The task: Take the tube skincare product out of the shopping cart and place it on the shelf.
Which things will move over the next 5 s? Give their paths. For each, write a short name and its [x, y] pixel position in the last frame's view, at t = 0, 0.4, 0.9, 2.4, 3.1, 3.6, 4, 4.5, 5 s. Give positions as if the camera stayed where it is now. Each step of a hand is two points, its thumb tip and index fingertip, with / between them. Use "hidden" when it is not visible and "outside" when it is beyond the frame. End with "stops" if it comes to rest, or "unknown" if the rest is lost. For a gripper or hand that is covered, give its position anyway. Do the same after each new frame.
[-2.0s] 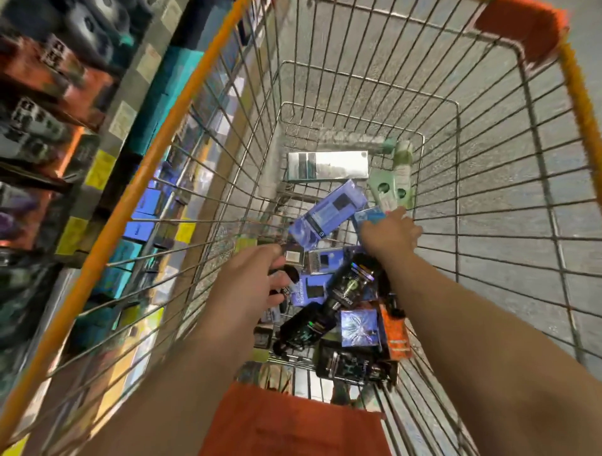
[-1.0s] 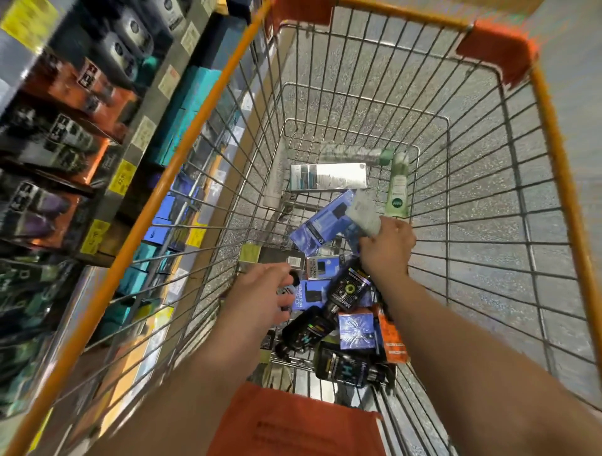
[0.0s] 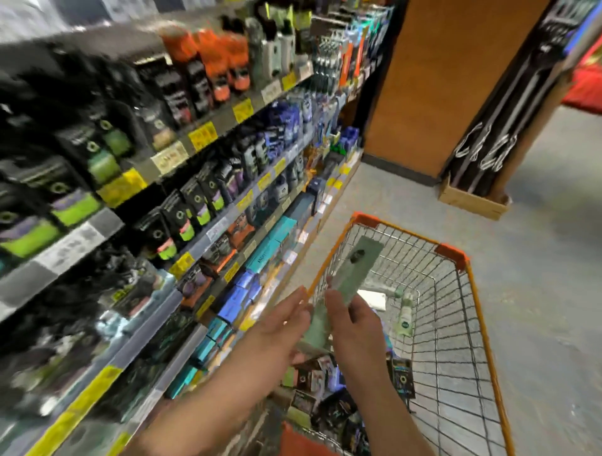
green tube with pink flower label: [340, 291] [204, 301] outside hidden hidden hidden hidden hidden hidden
left hand: [305, 306]/[307, 283] [164, 331]/[174, 292] outside unknown
right hand: [333, 291]/[319, 295] [179, 308]/[179, 310] outside unknown

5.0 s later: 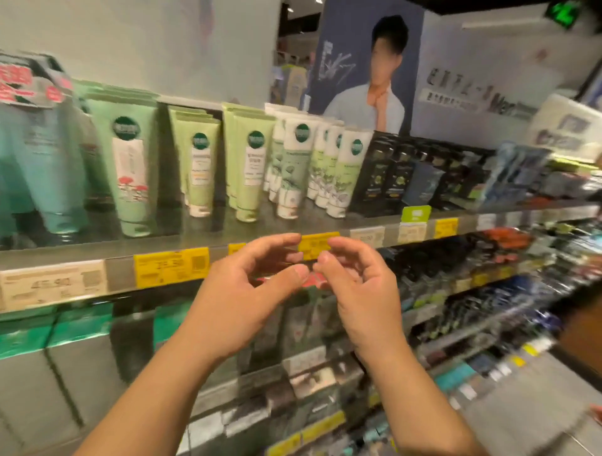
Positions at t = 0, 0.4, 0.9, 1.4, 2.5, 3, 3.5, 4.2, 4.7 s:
left hand: [302, 276]/[302, 241] [471, 338]/[465, 310] outside outside outside outside outside outside outside
right hand: [319, 256]/[326, 245] [473, 333]/[477, 323] outside outside outside outside outside outside outside

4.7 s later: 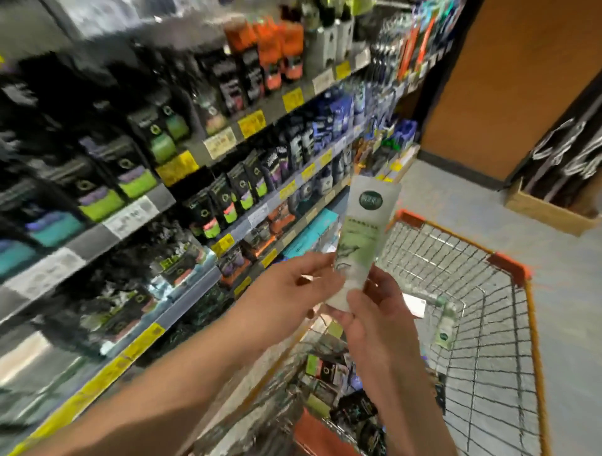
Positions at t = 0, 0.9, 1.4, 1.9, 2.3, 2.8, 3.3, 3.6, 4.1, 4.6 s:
white and green tube with leaf print: [361, 240] outside hidden hidden hidden hidden hidden hidden hidden hidden
left hand: [340, 276]/[352, 265] outside unknown
right hand: [345, 293]/[351, 268] outside unknown

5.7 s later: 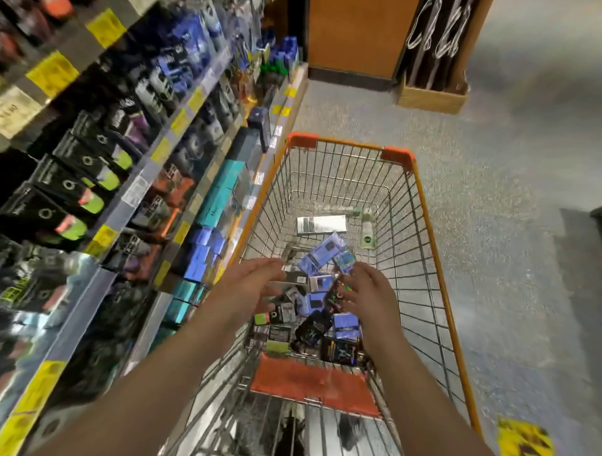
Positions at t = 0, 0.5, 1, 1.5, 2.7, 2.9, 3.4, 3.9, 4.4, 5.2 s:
small light green tube: [367, 230] [367, 230] [364, 228] [362, 229] [331, 275] [329, 275] [168, 286] hidden hidden hidden
left hand: [277, 264]/[282, 264] [291, 251]/[293, 253] [297, 256]/[302, 257] [287, 268]/[291, 268] [320, 253]/[314, 229] [337, 262]/[337, 233] [164, 294]/[143, 300] unknown
right hand: [354, 268]/[354, 263] [359, 252]/[356, 255] [359, 243]/[365, 237] [353, 241]/[366, 241] [342, 249]/[341, 260] [333, 233]/[333, 248] [188, 194]/[175, 224] unknown

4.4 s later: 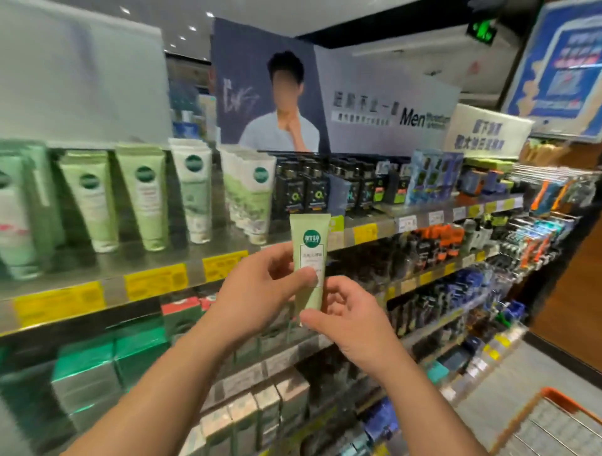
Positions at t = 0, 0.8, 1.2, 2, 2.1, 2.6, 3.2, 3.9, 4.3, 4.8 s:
small light green tube: [310, 260] [92, 213] [97, 206] [90, 205] [89, 205] [91, 211] stops
left hand: [317, 272]/[322, 255] [67, 257]/[68, 223] [68, 249]/[64, 215] [68, 239]/[67, 207] [67, 240]/[68, 207] [101, 257]/[109, 227] [367, 322]/[371, 297] [565, 422]/[568, 414] [590, 444]/[592, 447] [555, 454]/outside
right hand: [300, 317]/[307, 294] [70, 264]/[85, 250] [91, 244]/[105, 229] [107, 245]/[111, 226] [103, 248]/[110, 226] [147, 237]/[153, 233] [389, 321]/[378, 325] outside outside outside

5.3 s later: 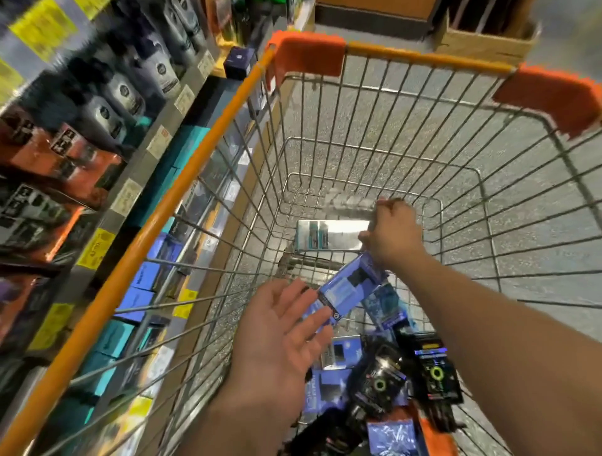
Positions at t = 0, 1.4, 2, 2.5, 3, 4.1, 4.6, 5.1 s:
left hand: [284, 280]/[307, 283] outside unknown

